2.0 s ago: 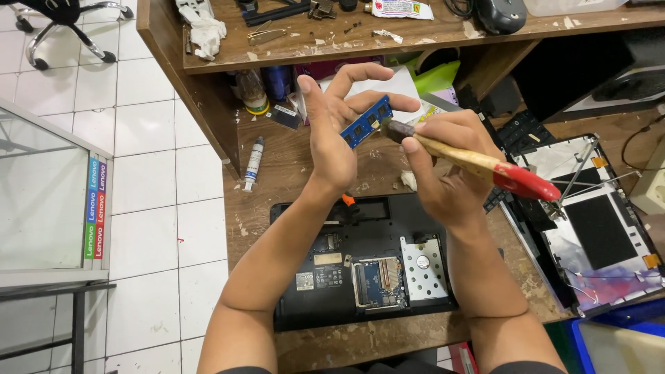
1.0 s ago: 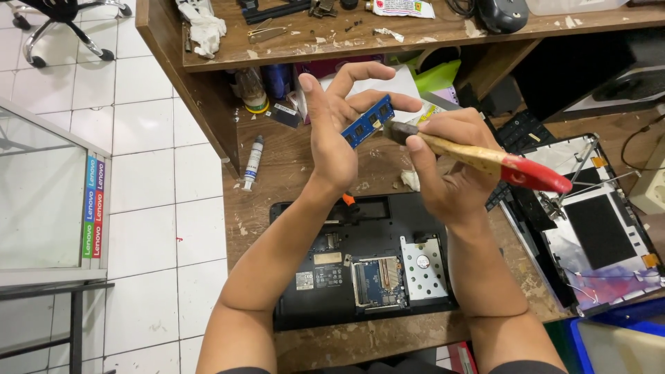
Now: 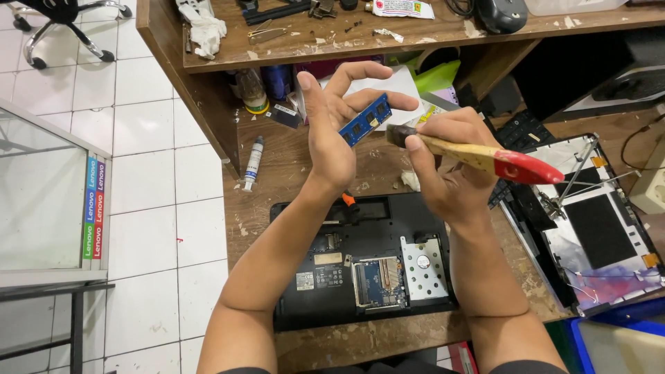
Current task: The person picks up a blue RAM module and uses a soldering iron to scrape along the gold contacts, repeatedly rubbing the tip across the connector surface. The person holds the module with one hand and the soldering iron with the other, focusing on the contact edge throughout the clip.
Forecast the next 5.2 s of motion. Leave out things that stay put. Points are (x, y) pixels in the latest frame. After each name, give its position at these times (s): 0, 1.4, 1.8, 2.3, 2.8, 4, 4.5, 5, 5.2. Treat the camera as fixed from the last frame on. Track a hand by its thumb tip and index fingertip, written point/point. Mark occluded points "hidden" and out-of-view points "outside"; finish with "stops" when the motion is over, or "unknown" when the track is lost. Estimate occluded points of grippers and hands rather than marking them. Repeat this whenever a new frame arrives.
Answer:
wooden brush with red-tipped handle: (474, 155) (471, 163) (469, 165) (466, 165) (466, 167) (463, 169) (461, 171) (458, 173) (459, 176)
right hand: (414, 134)/(423, 131) (408, 140)/(419, 138) (408, 139)/(418, 134) (406, 142)/(417, 134) (403, 145)/(416, 135) (401, 149)/(410, 143) (398, 150)/(407, 142) stops

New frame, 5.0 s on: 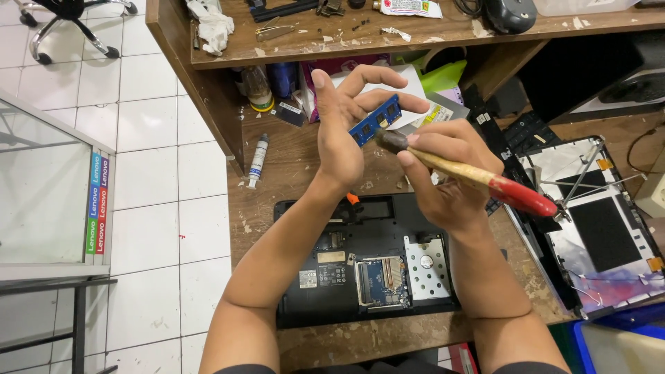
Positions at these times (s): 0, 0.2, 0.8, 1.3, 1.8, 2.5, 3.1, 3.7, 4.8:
wooden brush with red-tipped handle: (465, 172) (466, 175) (461, 178) (461, 177) (466, 174) (477, 166) (482, 165) (483, 163) (489, 158)
right hand: (405, 149)/(413, 142) (405, 152)/(415, 144) (398, 155)/(408, 149) (401, 154)/(410, 144) (405, 150)/(415, 142) (413, 144)/(421, 141) (417, 142)/(426, 137) (420, 138)/(432, 131) (428, 129)/(439, 125)

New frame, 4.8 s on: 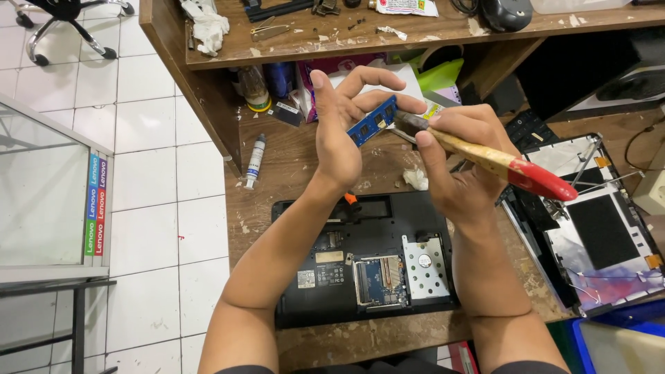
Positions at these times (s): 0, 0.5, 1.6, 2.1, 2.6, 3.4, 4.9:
wooden brush with red-tipped handle: (485, 157) (471, 164) (475, 161) (485, 155) (488, 155) (473, 162) (464, 174)
right hand: (424, 128)/(435, 124) (407, 143)/(419, 135) (415, 138)/(424, 132) (422, 128)/(434, 127) (424, 128)/(435, 126) (409, 143)/(418, 141) (400, 151)/(409, 145)

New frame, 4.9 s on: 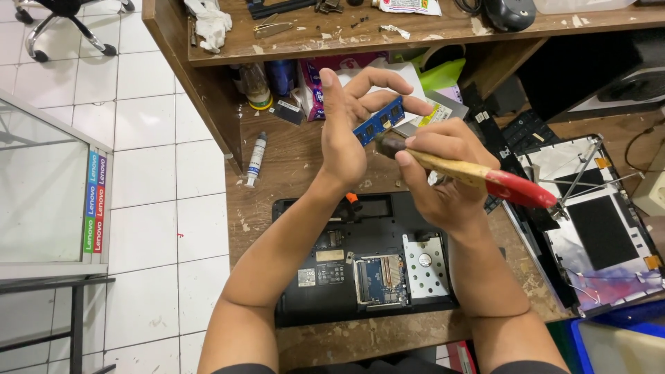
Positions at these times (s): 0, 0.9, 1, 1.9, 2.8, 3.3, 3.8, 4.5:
wooden brush with red-tipped handle: (467, 173) (488, 160) (484, 160) (483, 152) (452, 184) (455, 175) (458, 174) (460, 172)
right hand: (403, 150)/(412, 144) (423, 135)/(432, 135) (421, 132)/(434, 129) (422, 134)/(429, 134) (389, 163)/(399, 153) (389, 160)/(399, 150) (394, 160)/(404, 148) (395, 157)/(403, 149)

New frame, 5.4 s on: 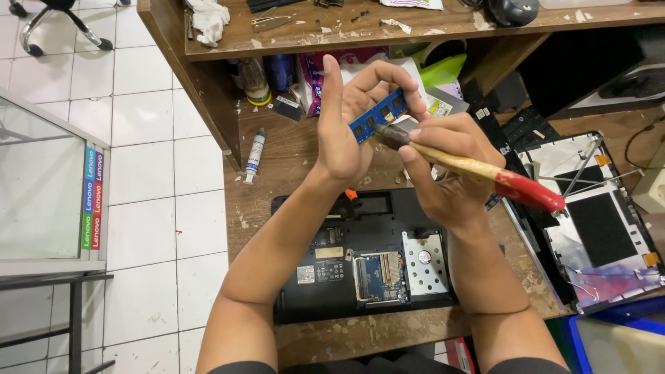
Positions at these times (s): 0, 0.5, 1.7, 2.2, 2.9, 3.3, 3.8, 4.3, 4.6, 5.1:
wooden brush with red-tipped handle: (470, 168) (477, 163) (482, 162) (475, 168) (468, 171) (461, 174) stops
right hand: (404, 146)/(416, 136) (412, 141)/(422, 131) (416, 139)/(426, 130) (407, 146)/(417, 138) (400, 153)/(410, 145) stops

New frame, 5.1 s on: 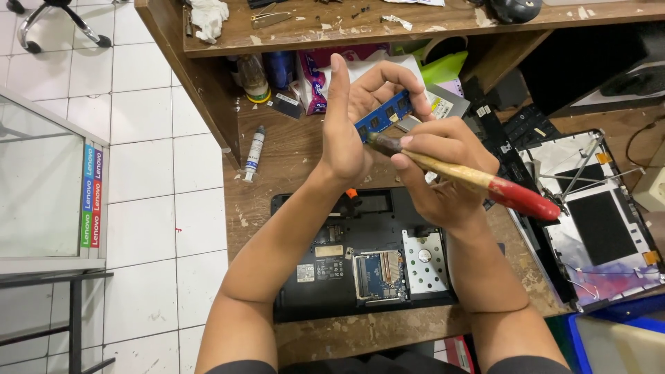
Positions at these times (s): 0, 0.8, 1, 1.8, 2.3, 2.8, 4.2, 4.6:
wooden brush with red-tipped handle: (464, 176) (455, 178) (457, 180) (463, 173) (468, 164) (485, 159) (498, 154) (504, 155)
right hand: (398, 154)/(407, 142) (390, 158)/(398, 152) (390, 161)/(399, 147) (394, 152)/(405, 141) (404, 141)/(414, 132) (415, 138)/(422, 132) (433, 121)/(442, 118) (436, 123)/(445, 116)

